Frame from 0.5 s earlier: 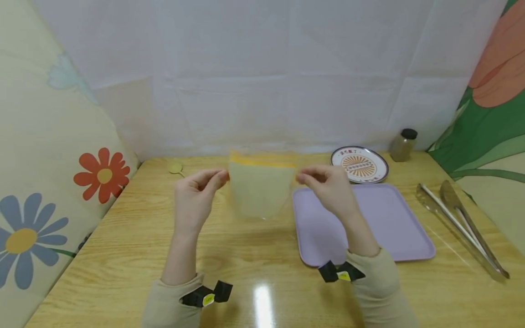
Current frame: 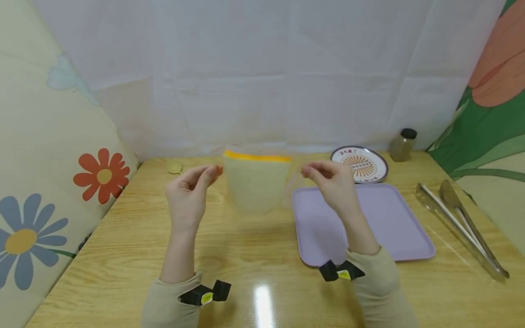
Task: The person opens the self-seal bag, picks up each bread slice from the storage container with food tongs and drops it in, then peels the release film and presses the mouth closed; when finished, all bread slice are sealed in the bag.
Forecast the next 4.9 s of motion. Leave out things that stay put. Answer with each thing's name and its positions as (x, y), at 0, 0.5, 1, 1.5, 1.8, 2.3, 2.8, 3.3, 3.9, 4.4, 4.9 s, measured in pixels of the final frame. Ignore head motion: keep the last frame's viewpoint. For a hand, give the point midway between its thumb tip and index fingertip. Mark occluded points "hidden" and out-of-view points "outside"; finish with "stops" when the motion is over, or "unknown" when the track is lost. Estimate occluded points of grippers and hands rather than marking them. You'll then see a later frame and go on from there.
clear self-seal bag with bread slices: (258, 181) (263, 198) (261, 188) (260, 192) (262, 202) (260, 200) (259, 195) (258, 202) stops
left hand: (203, 169) (213, 181) (204, 170) (208, 172) (213, 180) (211, 178) (206, 171) (205, 176) (212, 175) (211, 171) (211, 171)
right hand: (284, 170) (280, 183) (281, 174) (279, 178) (277, 186) (278, 182) (283, 172) (280, 184) (278, 178) (279, 178) (282, 176)

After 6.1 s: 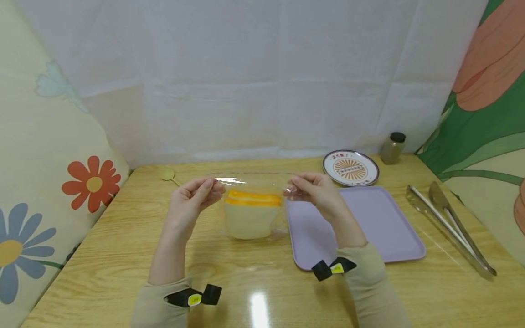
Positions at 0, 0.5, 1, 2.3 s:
right hand: (272, 181) (276, 176) (249, 163) (207, 176)

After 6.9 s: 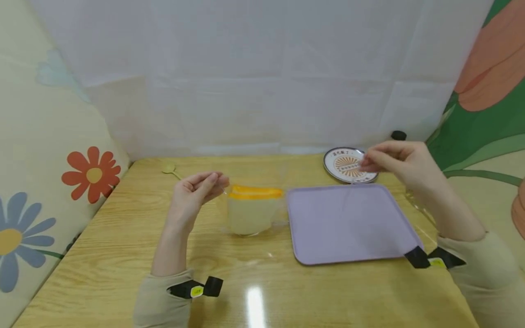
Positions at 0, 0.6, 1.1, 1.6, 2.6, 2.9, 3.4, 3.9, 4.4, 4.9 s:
thin release film strip: (354, 173) (279, 278) (285, 283) stops
left hand: (204, 174) (203, 173) (204, 174) (204, 174) (200, 175) (199, 176) (200, 182) (200, 187) (199, 190) (203, 186)
right hand: (344, 158) (240, 263) (238, 246) (281, 175) (276, 174) (278, 175) (278, 177) (281, 182) (282, 186) (278, 185)

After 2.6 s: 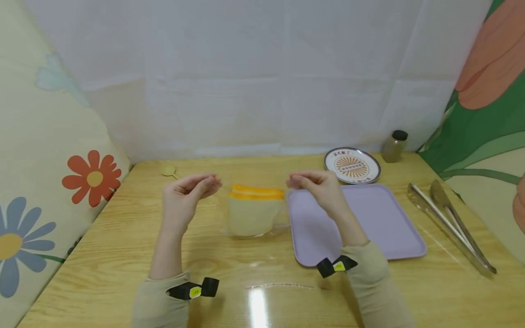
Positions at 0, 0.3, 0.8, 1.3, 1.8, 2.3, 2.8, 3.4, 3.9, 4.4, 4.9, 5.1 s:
left hand: (199, 178) (199, 178) (200, 184) (200, 190) (199, 192) (203, 189) (200, 183) (205, 179) (208, 186) stops
right hand: (276, 176) (279, 176) (278, 179) (281, 183) (283, 187) (278, 186) (283, 183) (274, 187) (278, 184) (278, 186) (230, 180) (222, 188)

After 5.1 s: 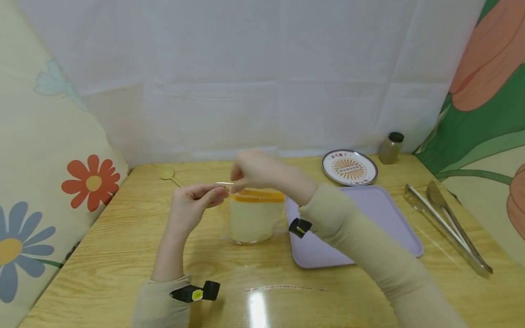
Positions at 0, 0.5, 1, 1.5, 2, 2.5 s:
clear self-seal bag with bread slices: (253, 214) (253, 214) (252, 214) (251, 215) (248, 225) (248, 231)
right hand: (221, 191) (220, 191) (246, 191) (272, 186) (267, 189) (263, 198)

